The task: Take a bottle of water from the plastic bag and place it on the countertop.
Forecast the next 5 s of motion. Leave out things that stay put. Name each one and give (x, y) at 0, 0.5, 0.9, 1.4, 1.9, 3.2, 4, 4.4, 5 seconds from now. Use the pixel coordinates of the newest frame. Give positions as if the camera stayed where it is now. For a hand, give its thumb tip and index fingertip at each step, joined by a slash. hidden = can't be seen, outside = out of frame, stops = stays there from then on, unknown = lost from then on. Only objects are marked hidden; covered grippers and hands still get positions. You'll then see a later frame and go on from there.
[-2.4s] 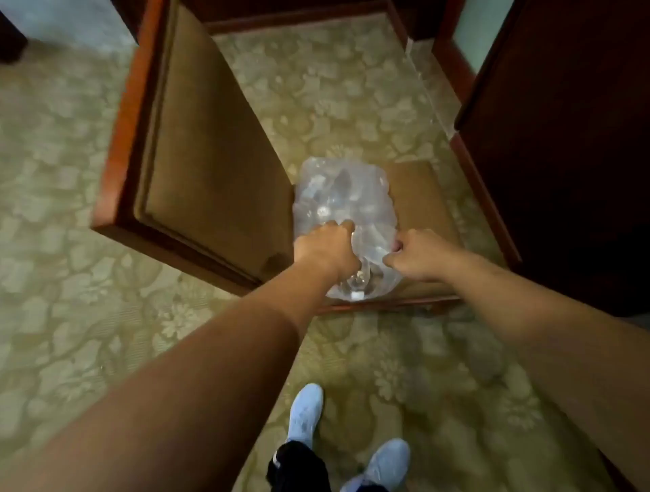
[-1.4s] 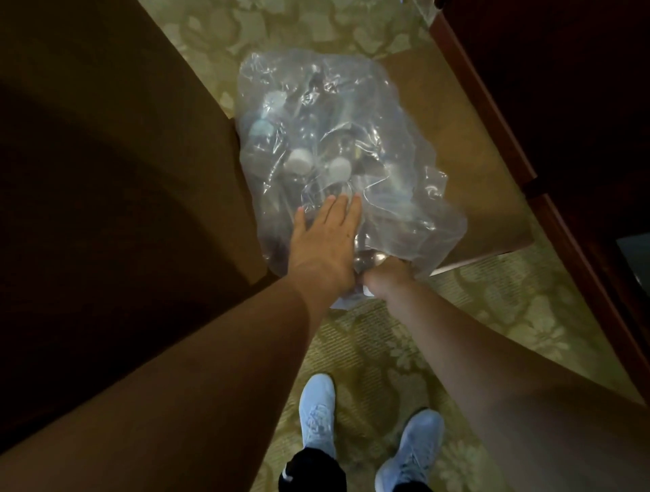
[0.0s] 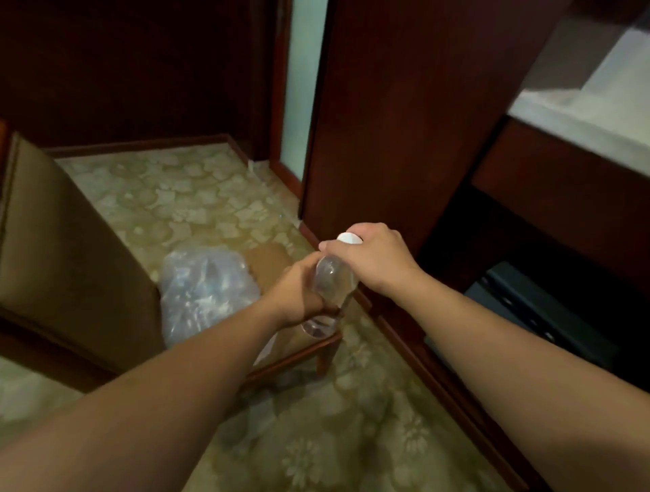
clear water bottle with white cap: (331, 285) (462, 133) (578, 101) outside outside (621, 64) (616, 64) stops
left hand: (344, 318)/(339, 261) (518, 127)/(451, 107) (647, 95)/(578, 64) outside outside (620, 69)/(611, 53) (582, 93)/(599, 73) (585, 93)/(598, 71) (576, 87)/(592, 73)
right hand: (319, 241)/(333, 252) (458, 203)/(469, 144) (509, 158)/(566, 128) outside (649, 93)/outside (593, 90)/(613, 86) (602, 102)/(610, 90) (597, 106)/(604, 92) (614, 107)/(619, 96)

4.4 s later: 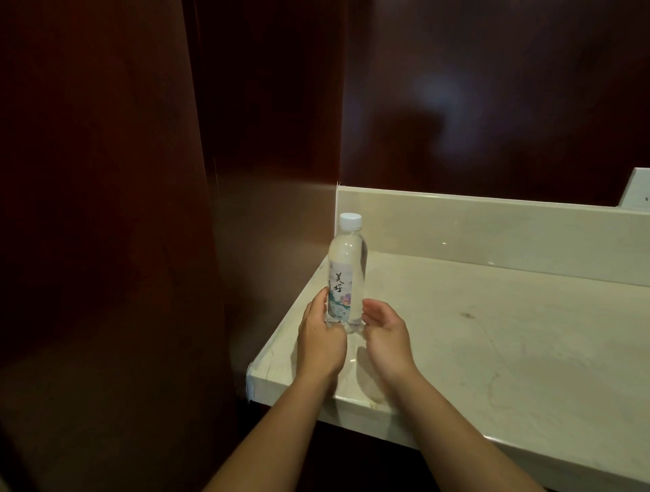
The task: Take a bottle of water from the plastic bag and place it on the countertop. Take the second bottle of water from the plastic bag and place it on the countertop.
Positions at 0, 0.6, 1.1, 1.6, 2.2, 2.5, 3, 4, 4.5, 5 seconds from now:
left hand: (339, 322)/(336, 284) (323, 328)/(330, 294) (343, 385)/(336, 358) outside unknown
right hand: (364, 330)/(359, 301) (385, 333)/(379, 306) (438, 395)/(424, 371) outside unknown

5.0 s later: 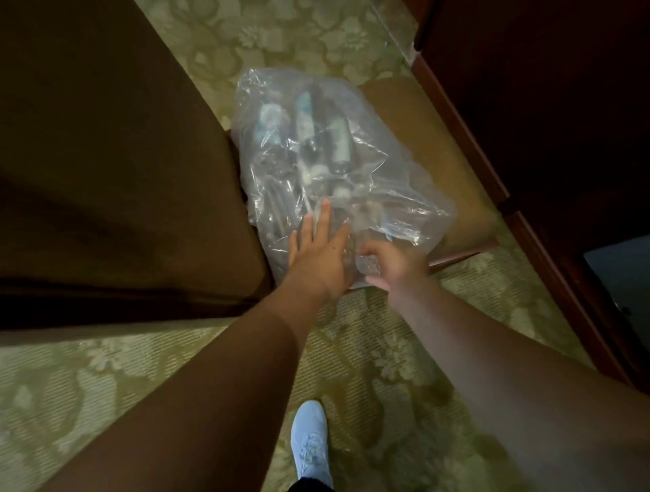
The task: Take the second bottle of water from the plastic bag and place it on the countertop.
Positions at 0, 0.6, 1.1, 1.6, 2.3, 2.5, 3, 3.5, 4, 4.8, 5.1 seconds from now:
clear water bottle with white cap: (374, 241) (444, 298) hidden hidden hidden hidden hidden hidden hidden hidden hidden
left hand: (351, 271)/(350, 215) (447, 276)/(409, 276) unknown
right hand: (357, 251)/(373, 240) (489, 328)/(470, 315) unknown

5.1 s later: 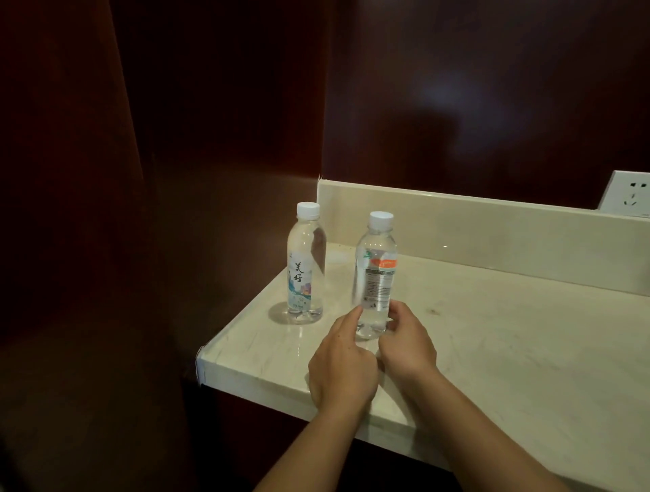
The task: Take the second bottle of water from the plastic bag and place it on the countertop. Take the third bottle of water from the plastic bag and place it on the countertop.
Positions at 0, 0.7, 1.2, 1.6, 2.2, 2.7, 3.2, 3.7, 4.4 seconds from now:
left hand: (348, 341)/(353, 293) (353, 346)/(351, 293) (354, 344)/(346, 290) (353, 343)/(345, 290) (361, 344)/(345, 293) (352, 340)/(346, 312) (284, 434)/(277, 379) outside unknown
right hand: (380, 325)/(374, 302) (390, 336)/(377, 302) (388, 341)/(380, 295) (384, 340)/(370, 293) (387, 336)/(384, 296) (411, 337)/(404, 320) (387, 435)/(387, 399) outside unknown

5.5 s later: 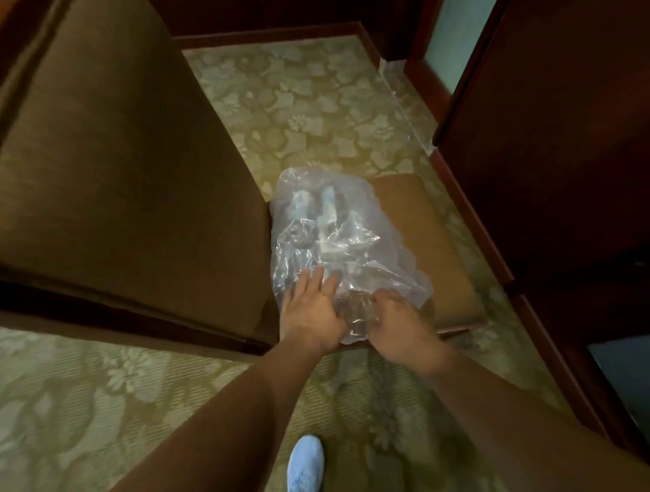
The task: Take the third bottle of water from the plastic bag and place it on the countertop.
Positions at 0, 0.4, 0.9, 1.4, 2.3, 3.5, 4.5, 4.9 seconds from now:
clear water bottle with white cap: hidden hidden (336, 285) (345, 285) (417, 330) hidden hidden hidden
left hand: (339, 303)/(335, 263) (320, 275)/(316, 241) (322, 266)/(315, 233) (328, 264)/(320, 232) (340, 358)/(355, 304) unknown
right hand: (370, 315)/(368, 304) (345, 309)/(343, 296) (330, 280)/(331, 282) (327, 272)/(330, 282) (405, 311)/(418, 305) unknown

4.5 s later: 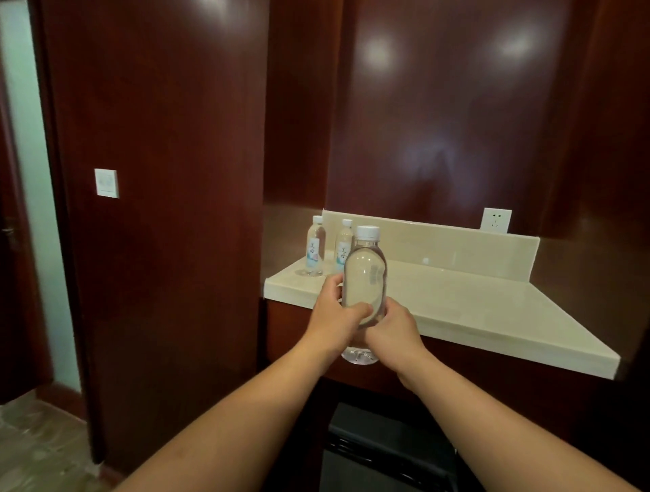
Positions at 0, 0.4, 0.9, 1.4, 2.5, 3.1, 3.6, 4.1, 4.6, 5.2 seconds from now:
clear water bottle with white cap: (364, 295) (358, 282) (348, 252) (362, 251) (373, 256) stops
left hand: (376, 308)/(358, 276) (377, 288)/(363, 267) (351, 261)/(353, 244) (366, 256)/(366, 244) (358, 283)/(365, 271) (361, 279)/(362, 263) (360, 280)/(362, 263) (360, 284)/(363, 265) (356, 282)/(360, 267) (342, 266)/(340, 263)
right hand: (343, 333)/(355, 311) (338, 311)/(361, 296) (337, 278)/(348, 260) (356, 272)/(358, 256) (375, 286)/(373, 272) (378, 284)/(378, 269) (372, 279)/(375, 267) (373, 281)/(374, 266) (383, 285)/(382, 272) (388, 278)/(390, 278)

